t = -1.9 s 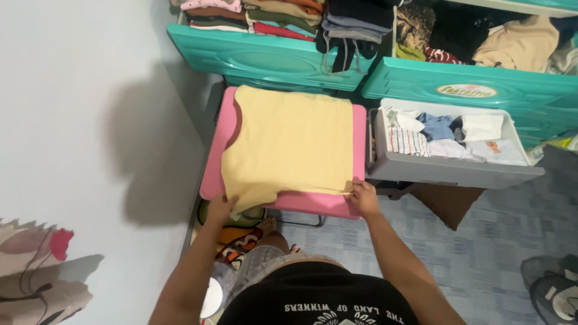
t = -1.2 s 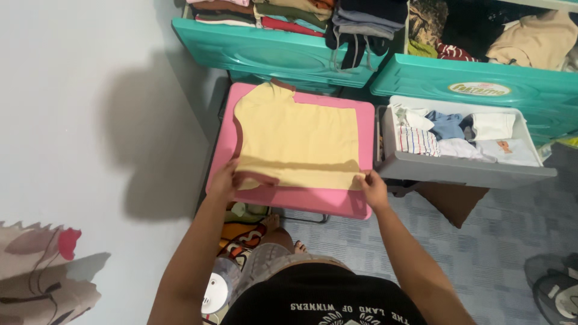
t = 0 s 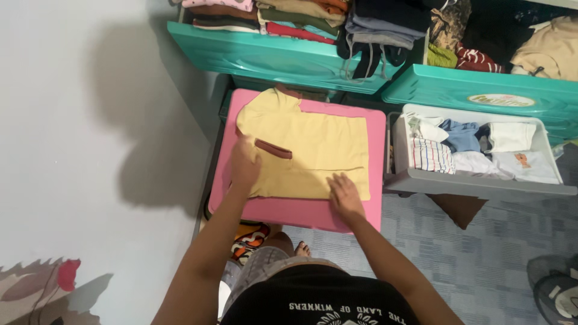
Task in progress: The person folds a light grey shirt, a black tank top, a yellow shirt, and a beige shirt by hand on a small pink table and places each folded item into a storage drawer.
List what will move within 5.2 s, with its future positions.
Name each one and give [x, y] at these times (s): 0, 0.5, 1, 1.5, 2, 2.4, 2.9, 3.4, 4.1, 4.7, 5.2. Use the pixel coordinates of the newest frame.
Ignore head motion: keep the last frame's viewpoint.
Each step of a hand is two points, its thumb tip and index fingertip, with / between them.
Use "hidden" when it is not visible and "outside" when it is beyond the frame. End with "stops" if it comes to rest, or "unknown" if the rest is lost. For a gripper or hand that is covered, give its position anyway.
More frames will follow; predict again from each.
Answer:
yellow shirt with brown trim: [303, 153] [300, 154] [299, 154] [300, 148] [300, 148] [299, 149] [297, 158] [293, 158] [295, 159] [293, 178] [292, 177]
left hand: [258, 155]/[246, 137] [251, 204]/[245, 180] [244, 168]/[243, 160] [256, 155]/[257, 147] [248, 181]/[251, 169] [265, 188]/[261, 162] [260, 193]/[258, 167] [239, 142]/[232, 126] [255, 115]/[251, 115] [236, 166]/[232, 160] [242, 165]/[238, 154]
right hand: [330, 194]/[328, 180] [333, 201]/[344, 180] [327, 182]/[333, 173] [290, 166]/[293, 156] [288, 170]/[284, 164] [302, 189]/[312, 165] [332, 202]/[348, 185] [348, 172]/[357, 159] [358, 136]/[357, 132] [359, 179]/[356, 173] [354, 178]/[351, 175]

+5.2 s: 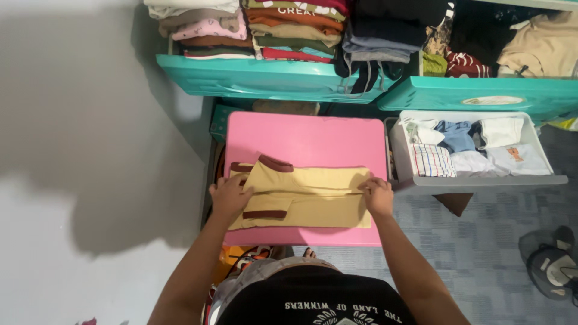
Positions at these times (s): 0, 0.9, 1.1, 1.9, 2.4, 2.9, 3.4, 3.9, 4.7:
yellow shirt with brown trim: [303, 196] [298, 196] [299, 197] [303, 198] [309, 206] [314, 214] [315, 211] [319, 213] [318, 217]
left hand: [252, 190]/[246, 179] [247, 194]/[245, 193] [245, 190]/[242, 190] [250, 198]/[245, 193] [337, 233]/[335, 208] [342, 242]/[343, 219] [348, 240]/[344, 215] [362, 237]/[349, 212] [361, 214]/[352, 202]
right hand: [363, 189]/[360, 186] [299, 182]/[298, 178] [303, 186]/[306, 170] [366, 201]/[368, 185] [370, 235]/[370, 212] [380, 224]/[377, 219] [382, 221]/[390, 214] [382, 210]/[392, 210] [367, 215]/[370, 203]

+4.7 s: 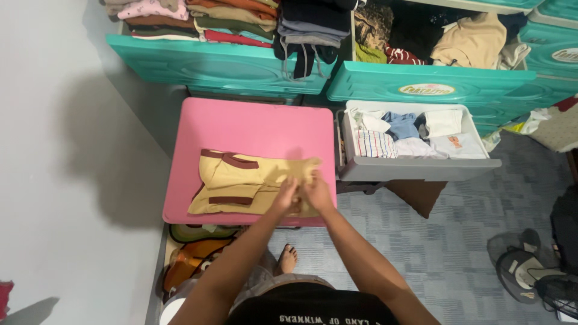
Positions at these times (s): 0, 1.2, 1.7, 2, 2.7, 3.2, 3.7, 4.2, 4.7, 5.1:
yellow shirt with brown trim: [256, 185] [250, 180] [256, 172] [249, 172] [227, 163] [220, 163] [222, 162] [250, 155] [245, 155] [254, 136]
left hand: [297, 182]/[293, 174] [298, 219]/[286, 181] [306, 193]/[290, 167] [282, 157]/[291, 157] [215, 155]/[220, 155] [203, 155]/[204, 153] [226, 190]/[213, 147] [239, 169]/[217, 152] [227, 152]/[232, 148] [234, 140]/[236, 135]
right hand: [303, 183]/[307, 173] [281, 182]/[293, 162] [297, 186]/[302, 180] [288, 174]/[291, 164] [229, 178]/[223, 167] [224, 174]/[228, 151] [240, 160]/[261, 147] [285, 157]/[297, 153] [255, 167]/[257, 170] [267, 149]/[269, 147]

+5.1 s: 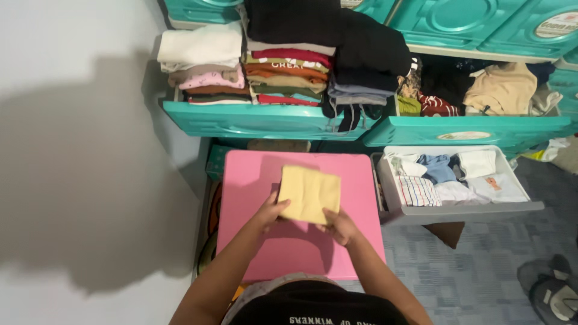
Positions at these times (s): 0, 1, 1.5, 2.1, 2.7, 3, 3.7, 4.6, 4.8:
yellow shirt with brown trim: [309, 194] [380, 25] [372, 39] stops
beige shirt: [501, 90] [501, 90] [501, 90] [497, 84] [491, 86] [473, 102] [371, 190] [297, 215] [298, 215]
left hand: [289, 199]/[286, 191] [343, 42]/[336, 35] [425, 115]/[427, 111] [423, 108]/[417, 110] [420, 108]/[415, 108] [430, 148]/[435, 113] [341, 144]/[344, 136] [262, 239]/[238, 232] [285, 256]/[269, 250]
right hand: [323, 208]/[321, 203] [412, 54]/[404, 50] [434, 104]/[436, 105] [475, 106]/[479, 99] [459, 107]/[460, 104] [448, 129]/[447, 129] [433, 189]/[431, 177] [356, 241]/[363, 231] [348, 241]/[358, 239]

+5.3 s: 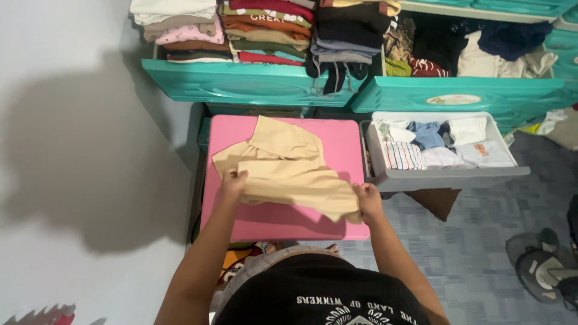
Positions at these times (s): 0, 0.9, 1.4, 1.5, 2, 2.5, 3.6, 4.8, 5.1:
beige shirt: [284, 173] [301, 155] [299, 114] [315, 89] [294, 162] [291, 164] [287, 170] [282, 163] [279, 171]
left hand: [247, 170]/[241, 169] [247, 147]/[251, 144] [242, 73]/[234, 64] [243, 46]/[228, 23] [243, 175]/[234, 155] [234, 188]/[230, 180] [235, 128]/[227, 124] [253, 172]/[248, 153] [240, 183]/[228, 163]
right hand: [354, 185]/[358, 188] [372, 159]/[354, 156] [414, 96]/[395, 92] [436, 75]/[412, 69] [353, 204]/[349, 208] [347, 220]/[344, 225] [328, 161]/[336, 144] [328, 142]/[333, 126] [319, 203]/[326, 182]

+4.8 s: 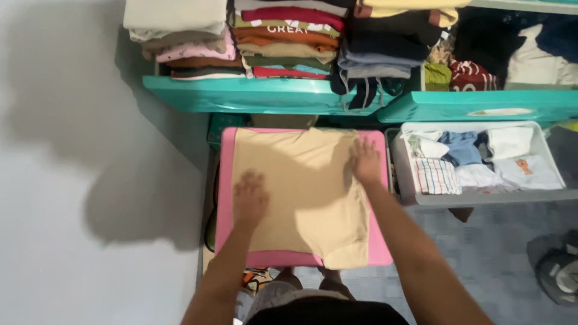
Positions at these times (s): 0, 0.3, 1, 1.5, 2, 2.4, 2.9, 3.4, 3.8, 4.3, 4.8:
beige shirt: [301, 194] [298, 200] [301, 199] [301, 186] [299, 182] [300, 189] [297, 203] stops
left hand: [269, 196]/[262, 175] [254, 208]/[242, 187] [240, 251]/[242, 242] [242, 218]/[239, 214] [243, 199]/[235, 197] [241, 210]/[234, 207] [257, 234]/[255, 224] [332, 228]/[333, 211] [329, 225]/[332, 214] [325, 228]/[328, 219] [308, 239]/[305, 218]
right hand: [349, 161]/[356, 143] [338, 229]/[346, 206] [357, 268]/[349, 253] [367, 216]/[366, 213] [358, 204]/[366, 195] [365, 216]/[369, 209] [359, 235]/[366, 226] [346, 243]/[345, 237] [353, 232]/[345, 239] [351, 235]/[357, 229] [338, 238]/[341, 222]

